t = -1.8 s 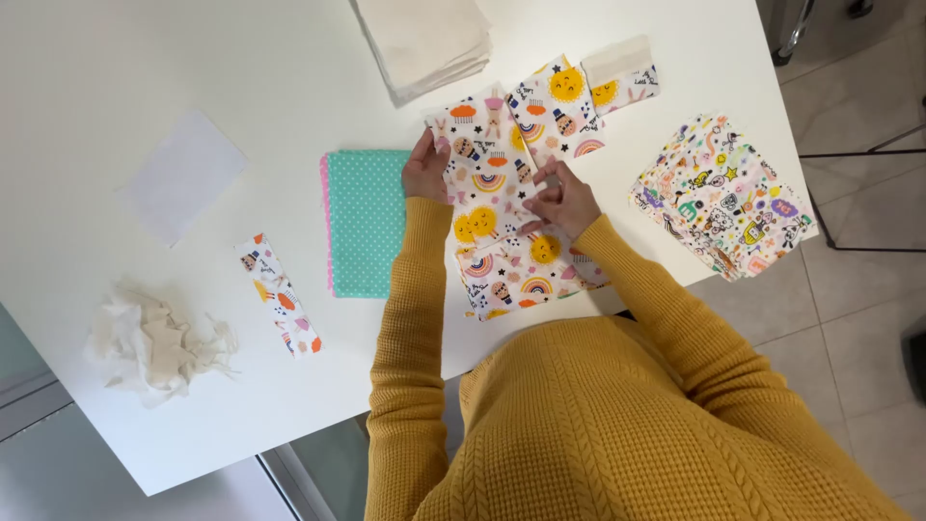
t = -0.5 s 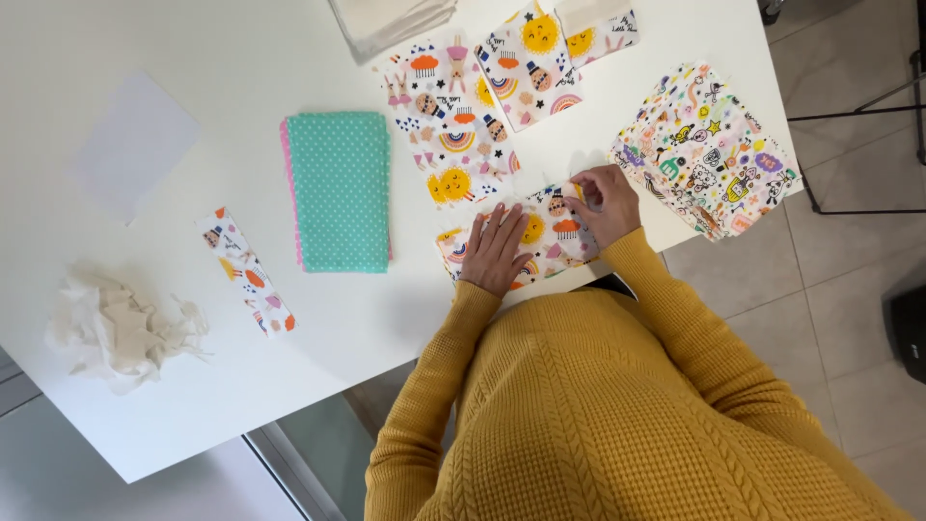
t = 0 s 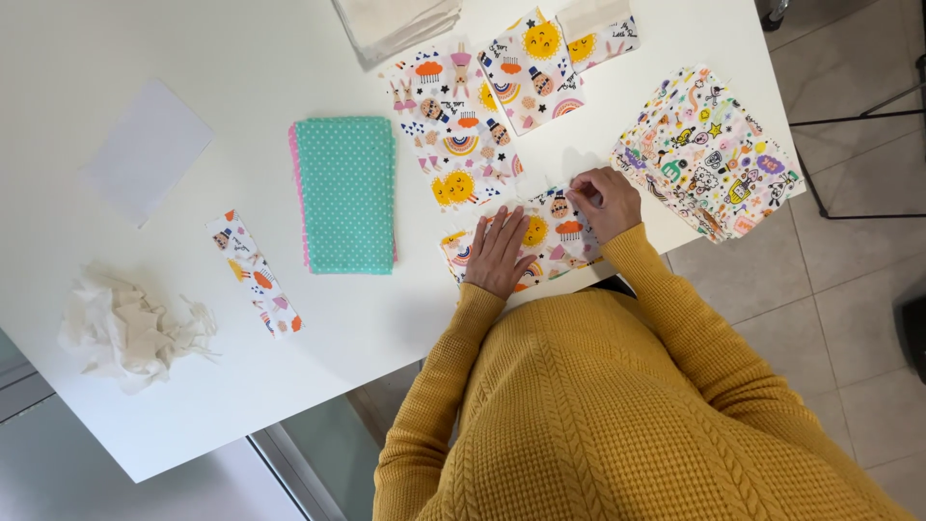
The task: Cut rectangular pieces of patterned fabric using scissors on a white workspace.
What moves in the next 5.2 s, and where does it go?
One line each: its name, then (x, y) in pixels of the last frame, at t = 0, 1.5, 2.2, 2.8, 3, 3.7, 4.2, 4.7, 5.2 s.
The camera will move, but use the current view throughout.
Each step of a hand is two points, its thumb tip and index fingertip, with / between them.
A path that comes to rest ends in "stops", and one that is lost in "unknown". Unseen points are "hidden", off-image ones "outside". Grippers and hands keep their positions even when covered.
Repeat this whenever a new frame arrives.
sun and rainbow print fabric piece: (534, 237) (450, 129) (440, 96) (440, 96) (440, 96) (440, 96) hidden hidden hidden
sun and rainbow print fabric piece: hidden (517, 250) (517, 250) (540, 247) (539, 247) (494, 172) (450, 112) stops
sun and rainbow print fabric piece: hidden hidden hidden hidden hidden (515, 259) (515, 259) (532, 240) (531, 239)
left hand: (533, 260)/(522, 219) (423, 105)/(424, 100) (534, 228)/(527, 207) (539, 229)/(528, 205) (538, 230)/(529, 208) (466, 144)/(452, 148) (430, 120)/(399, 98) (542, 224)/(538, 204) (549, 220)/(544, 193)
right hand: (569, 194)/(577, 184) (494, 169)/(505, 159) (581, 194)/(584, 189) (564, 207)/(576, 199) (563, 207)/(573, 199) (556, 191)/(539, 158) (584, 188)/(589, 180) (568, 201)/(575, 188) (568, 200)/(577, 194)

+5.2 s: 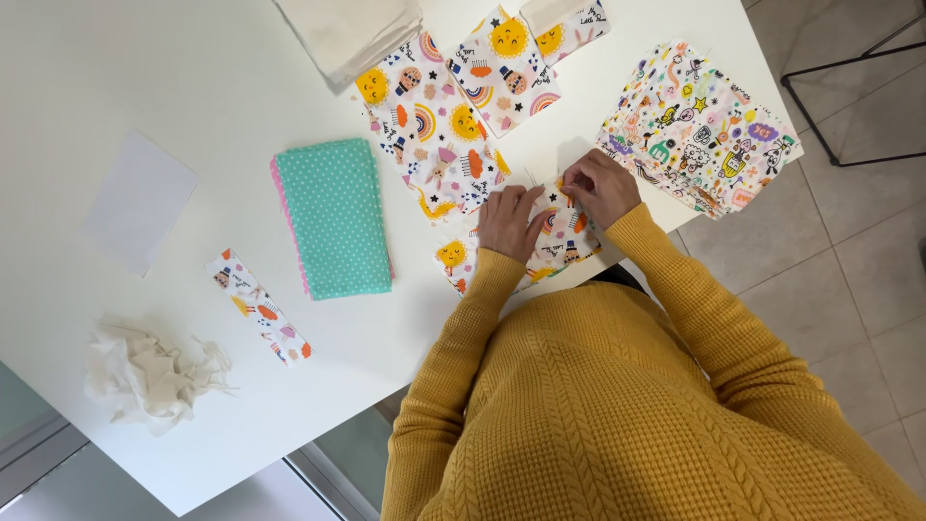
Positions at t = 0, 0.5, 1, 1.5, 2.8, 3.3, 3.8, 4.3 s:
sun and rainbow print fabric piece: (532, 240) (536, 231) (422, 125) stops
sun and rainbow print fabric piece: hidden hidden (514, 248) (514, 248) (529, 245) stops
left hand: (548, 215)/(539, 189) (546, 211)/(539, 208) (365, 110)/(359, 113) (441, 149)/(427, 139) (541, 212)/(536, 203) (548, 201)/(547, 184) (547, 203)/(535, 194) (542, 222)/(531, 221)
right hand: (566, 190)/(574, 183) (566, 206)/(575, 169) (554, 186)/(555, 173) (554, 196)/(557, 178) (554, 197)/(566, 186) (562, 193)/(562, 190) (564, 190)/(565, 190) (585, 174)/(578, 171)

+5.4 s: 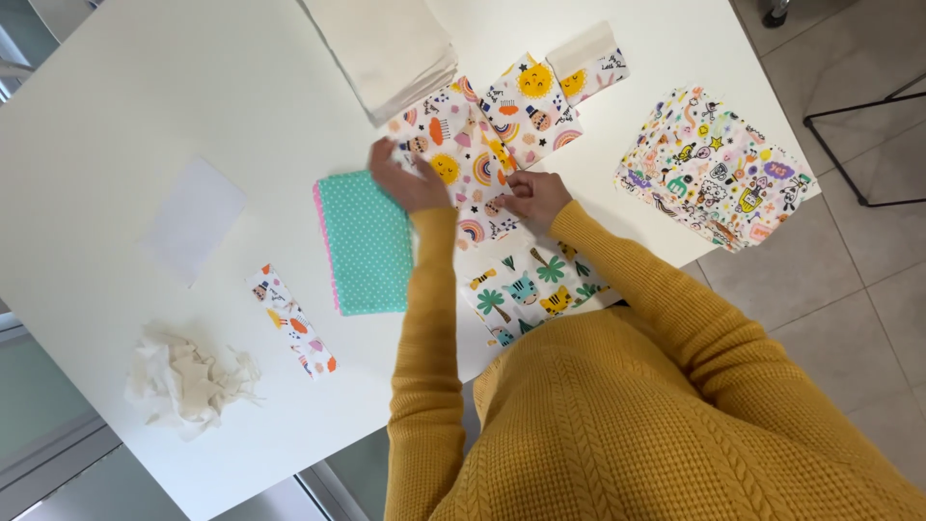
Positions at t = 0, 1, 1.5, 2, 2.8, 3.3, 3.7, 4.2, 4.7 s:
sun and rainbow print fabric piece: (457, 164) (419, 130) hidden hidden hidden hidden hidden hidden hidden
sun and rainbow print fabric piece: (530, 111) (477, 124) (453, 144) (458, 152) (461, 172) stops
jungle animal print fabric: (532, 289) (532, 289) (532, 289) (532, 289) (546, 286) (550, 292) stops
left hand: (420, 155)/(392, 142) (416, 165)/(453, 149) (428, 146)/(383, 118) (484, 157)/(450, 119) (501, 302)/(479, 294) (481, 316)/(485, 314) (477, 308)/(483, 308) stops
right hand: (499, 205)/(504, 198) (471, 90)/(463, 75) (480, 147)/(482, 112) (515, 176)/(520, 126) (591, 251)/(593, 220) (598, 258)/(588, 222) (610, 252)/(591, 238) (611, 251)/(593, 237) (614, 251)/(599, 238)

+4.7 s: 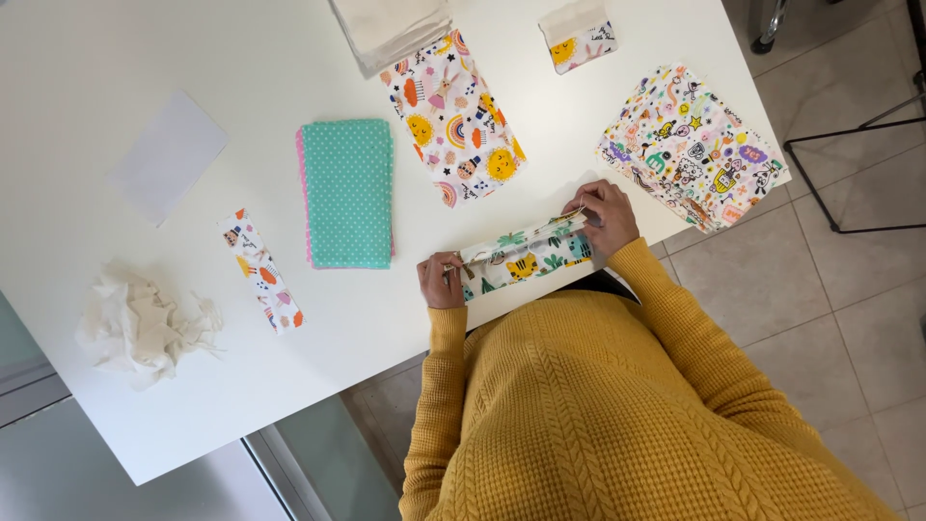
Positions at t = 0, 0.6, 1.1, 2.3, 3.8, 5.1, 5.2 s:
jungle animal print fabric: (525, 256) (524, 257) (524, 257) (518, 243) (463, 289) stops
stack of colorful doodle print fabric: (690, 148) (690, 148) (690, 148) (690, 148) (690, 148) (665, 183) (664, 183)
left hand: (450, 269)/(457, 264) (451, 267)/(456, 264) (452, 269)/(457, 264) (458, 254)/(441, 240) (530, 97)/(506, 58) (635, 252)/(643, 212) (636, 244)/(643, 209)
right hand: (586, 228)/(572, 212) (582, 231)/(573, 214) (580, 230)/(571, 215) (577, 209)/(577, 199) (549, 76)/(534, 7) (687, 164)/(708, 117) (677, 174)/(705, 122)

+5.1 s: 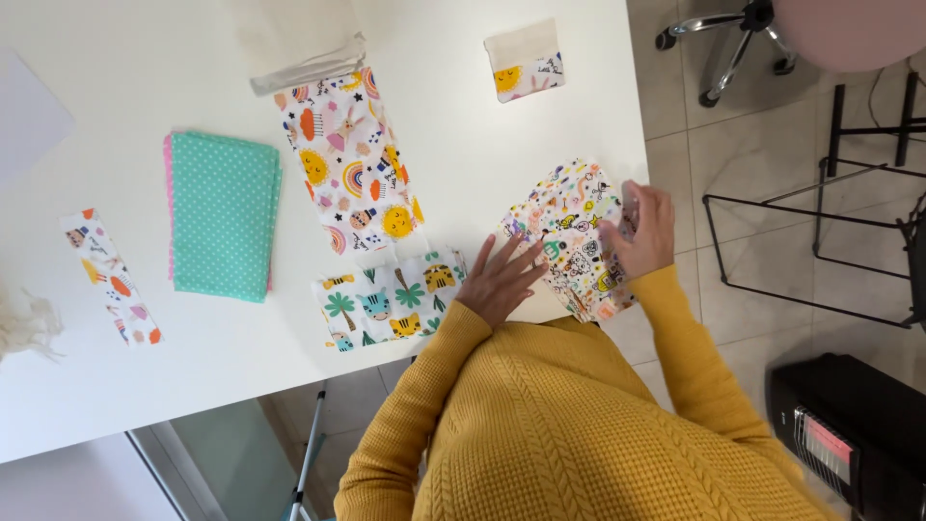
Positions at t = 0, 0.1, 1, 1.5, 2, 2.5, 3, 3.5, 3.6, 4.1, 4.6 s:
stack of colorful doodle print fabric: (573, 239) (574, 238) (486, 270) (140, 399) (80, 364) (57, 348) outside (209, 458) stops
teal polka dot and pink fabric stack: (221, 216) (221, 216) (221, 216) (221, 216) (221, 216) (81, 213) (10, 222) (299, 355) stops
left hand: (532, 296)/(546, 262) (535, 288)/(547, 258) (470, 296)/(463, 256) (142, 413)/(152, 408) (71, 343)/(60, 328) outside (14, 299)/outside (103, 272)/(75, 233) (201, 309)/(197, 277) (464, 324)/(452, 327) (601, 281)/(615, 254)
right hand: (599, 225)/(627, 185) (590, 230)/(626, 188) (506, 272)/(494, 248) (222, 332)/(189, 311) (92, 275)/(66, 265) (109, 232)/(63, 215) (129, 269)/(96, 226) (270, 313)/(273, 281) (293, 322)/(305, 290) (409, 340)/(410, 335) (603, 305)/(604, 302)

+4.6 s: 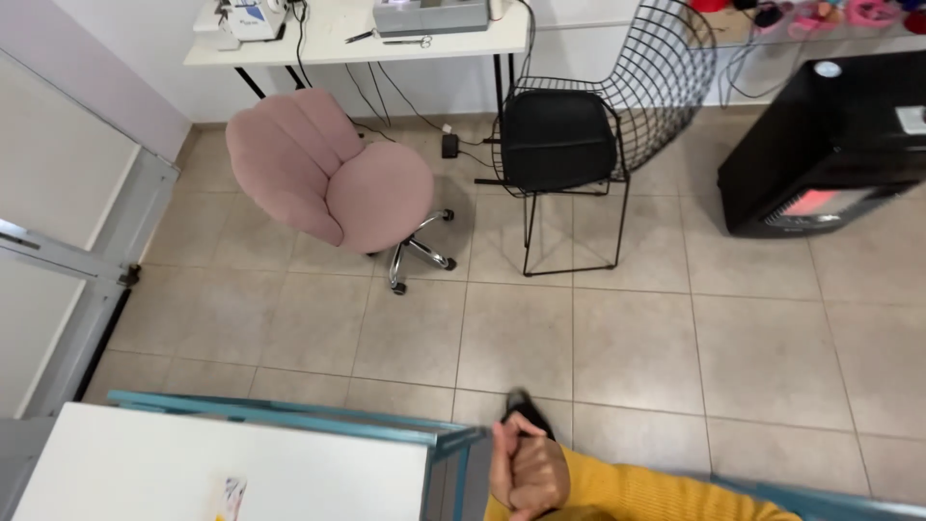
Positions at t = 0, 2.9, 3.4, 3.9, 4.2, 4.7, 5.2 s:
metal scissors: hidden hidden (561, 235) (557, 463) outside outside outside
left hand: (523, 463)/(515, 414) (696, 489)/(704, 494) (810, 454)/(811, 453) outside outside outside outside
right hand: (515, 517)/(534, 490) (373, 180)/(397, 177) (591, 249)/(602, 256) (567, 455)/(573, 456) outside outside outside

